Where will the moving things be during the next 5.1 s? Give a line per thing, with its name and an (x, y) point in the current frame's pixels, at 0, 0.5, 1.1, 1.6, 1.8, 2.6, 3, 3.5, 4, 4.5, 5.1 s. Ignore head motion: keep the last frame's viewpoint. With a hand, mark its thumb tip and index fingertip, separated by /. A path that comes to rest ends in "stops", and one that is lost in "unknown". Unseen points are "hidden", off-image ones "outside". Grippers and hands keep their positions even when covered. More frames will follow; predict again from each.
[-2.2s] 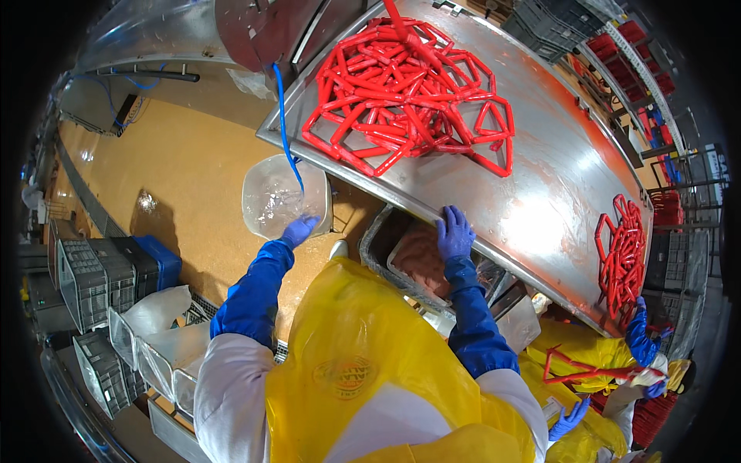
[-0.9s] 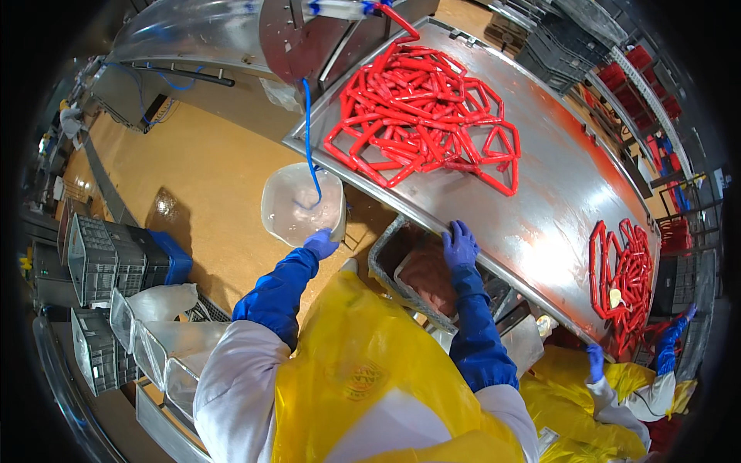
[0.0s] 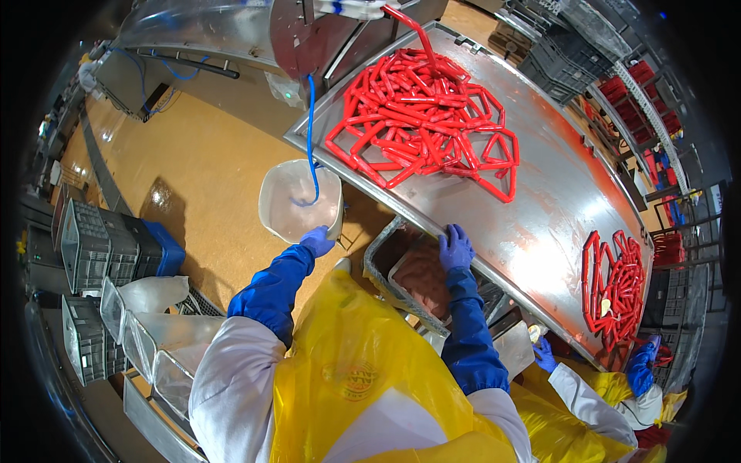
long chain of red sausages: (417, 116) (417, 116) (417, 116) (417, 116) (417, 116) (427, 114) (432, 119) (450, 127) (451, 120) (451, 129) (433, 140)
left hand: (333, 241)/(328, 232) (334, 243)/(329, 231) (330, 245)/(323, 232) (326, 239)/(325, 227) (328, 238)/(322, 225) (414, 120)/(418, 109) (423, 122)/(419, 112) (444, 118)/(441, 106) (471, 129)/(466, 136) (450, 236)/(441, 248) (431, 284)/(432, 305)
right hand: (442, 238)/(452, 226) (442, 237)/(452, 227) (435, 239)/(446, 229) (440, 238)/(450, 228) (440, 237)/(451, 226) (425, 253)/(425, 244) (429, 224)/(425, 218) (453, 210)/(450, 204) (462, 204)/(472, 195) (436, 268)/(429, 268) (446, 292)/(434, 295)

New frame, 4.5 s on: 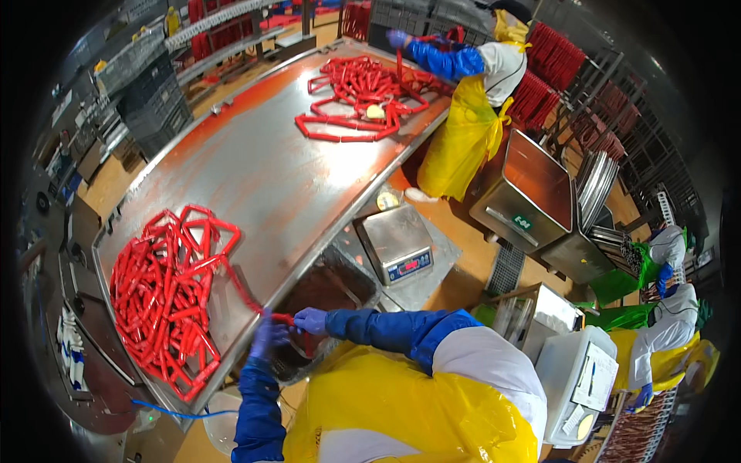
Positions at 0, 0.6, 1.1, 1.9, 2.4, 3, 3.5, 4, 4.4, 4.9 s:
long chain of red sausages: (168, 295) (171, 328) (178, 328) (187, 357) (184, 346) (164, 296) (161, 294) (165, 308) (173, 316) (178, 320)
left hand: (266, 306)/(277, 315) (301, 343)/(322, 342) (327, 340)/(333, 349) (291, 325)/(300, 326) (293, 335)/(293, 332) (315, 336)/(307, 325) (251, 274)/(246, 273) (226, 312)/(220, 306) (290, 303)/(282, 302) (301, 283)/(304, 281)
right hand: (296, 322)/(296, 328) (306, 335)/(310, 344) (345, 350)/(349, 347) (336, 338)/(338, 328) (336, 335)/(353, 348) (337, 312)/(354, 327) (343, 210)/(351, 233) (313, 197)/(325, 198) (304, 223)/(300, 233) (301, 278)/(308, 285)

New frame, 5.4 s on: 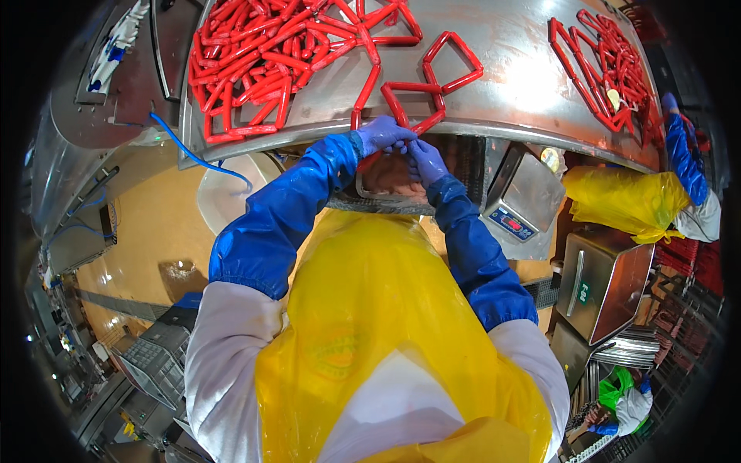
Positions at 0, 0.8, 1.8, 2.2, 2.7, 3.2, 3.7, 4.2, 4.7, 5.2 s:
long chain of red sausages: (272, 56) (278, 45) (280, 25) (281, 31) (267, 30) (224, 52) (249, 34) (281, 24) outside outside
left hand: (417, 130)/(411, 143) (412, 103)/(415, 102) (389, 75)/(386, 87) (380, 98)/(382, 108) (359, 119)/(364, 112) (369, 120)/(360, 108) (200, 2)/(189, 4) (228, 43)/(220, 40) outside (482, 29)/(474, 4)
right hand: (410, 142)/(402, 147) (414, 118)/(415, 108) (419, 168)/(422, 166) (379, 125)/(385, 118) (375, 117)/(377, 113) (387, 90)/(380, 99) (452, 100)/(462, 102) (451, 118)/(459, 117) stops

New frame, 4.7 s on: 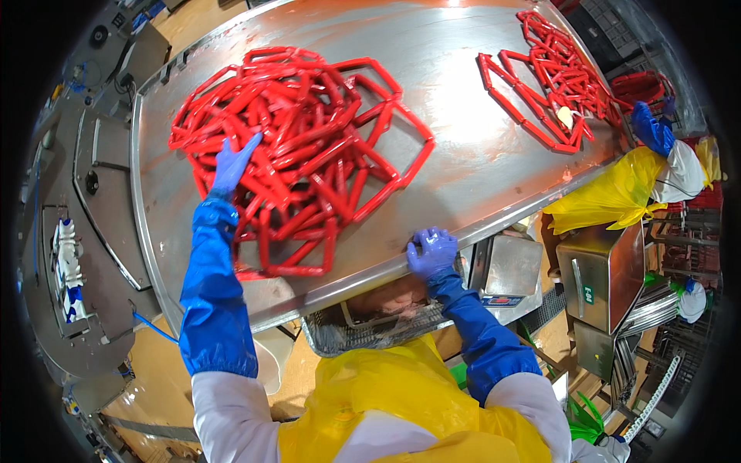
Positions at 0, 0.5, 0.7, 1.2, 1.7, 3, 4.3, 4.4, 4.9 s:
long chain of red sausages: (289, 145) (435, 64) (482, 53) stops
left hand: (253, 141)/(232, 136) (414, 133)/(395, 96) (357, 250)/(349, 223) (160, 329)/(160, 326) (157, 293)/(158, 289) outside/(343, 445) (296, 354)/(283, 347) (296, 354)/(284, 346) (283, 341)/(279, 339)
right hand: (412, 247)/(419, 241) (412, 247)/(419, 242) (411, 244)/(418, 240) (393, 306)/(400, 301) (419, 335)/(426, 330) (348, 380)/(349, 372) (366, 243)/(376, 236) stops

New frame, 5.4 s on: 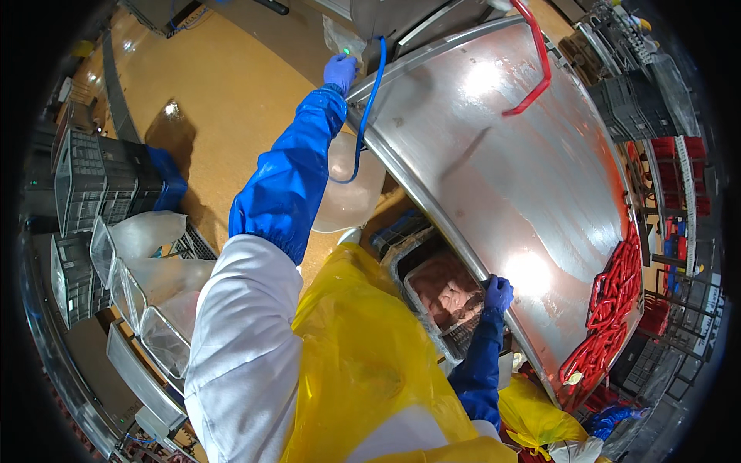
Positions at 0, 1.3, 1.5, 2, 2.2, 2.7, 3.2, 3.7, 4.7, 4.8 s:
long chain of red sausages: (542, 69) (500, 188) (489, 204) (479, 204) (484, 184) (486, 168) (480, 173) (470, 162) (479, 176) (479, 178)
left hand: (354, 58)/(348, 56) (489, 228)/(482, 223) (498, 252)/(499, 254) (475, 273)/(472, 269) (468, 279)/(469, 257) (482, 206)/(479, 197) (476, 297)/(478, 290) (473, 248)/(476, 239) (480, 293)/(478, 282) (479, 296)/(477, 285)
right hand: (494, 276)/(496, 281) (474, 244)/(490, 234) (441, 272)/(448, 261) (447, 306)/(446, 305) (455, 327)/(447, 325) (560, 409)/(553, 403) (531, 330)/(522, 338) (575, 295)/(561, 293) (504, 302)/(491, 300) (502, 305)/(490, 300)

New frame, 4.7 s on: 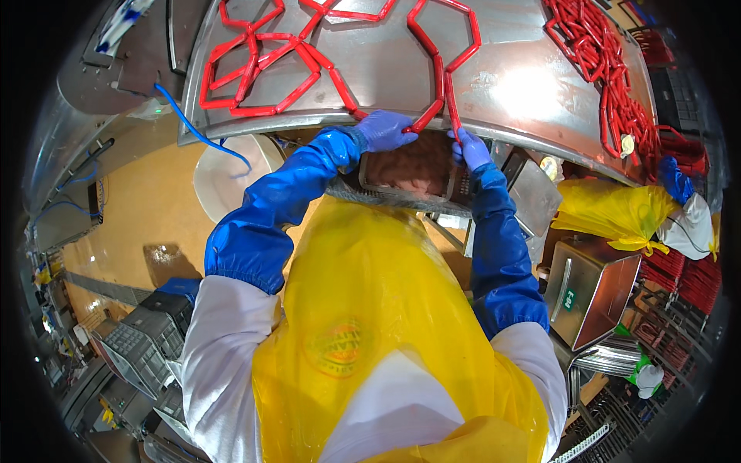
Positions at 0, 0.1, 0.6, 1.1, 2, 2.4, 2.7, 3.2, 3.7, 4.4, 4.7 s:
long chain of red sausages: (318, 58) (322, 58) (314, 61) (309, 57) (276, 38) (290, 39) (282, 37) (276, 42) (271, 47) (279, 34) (296, 22)
left hand: (415, 137)/(407, 129) (418, 140)/(412, 132) (421, 138)/(418, 133) (410, 124)/(408, 127) (411, 108)/(406, 111) (411, 103)/(406, 112) (395, 116)/(393, 115) (396, 115)/(395, 111) (389, 106)/(389, 93) (249, 175)/(243, 174) (230, 197)/(243, 183)
right hand: (460, 125)/(447, 134) (463, 129)/(450, 135) (436, 130)/(430, 138) (407, 130)/(407, 124) (408, 141)/(405, 137) (403, 133)/(403, 122) (394, 123)/(396, 116) (402, 118)/(406, 116) (429, 100)/(424, 102) (305, 21)/(304, 21) (253, 174)/(256, 179)

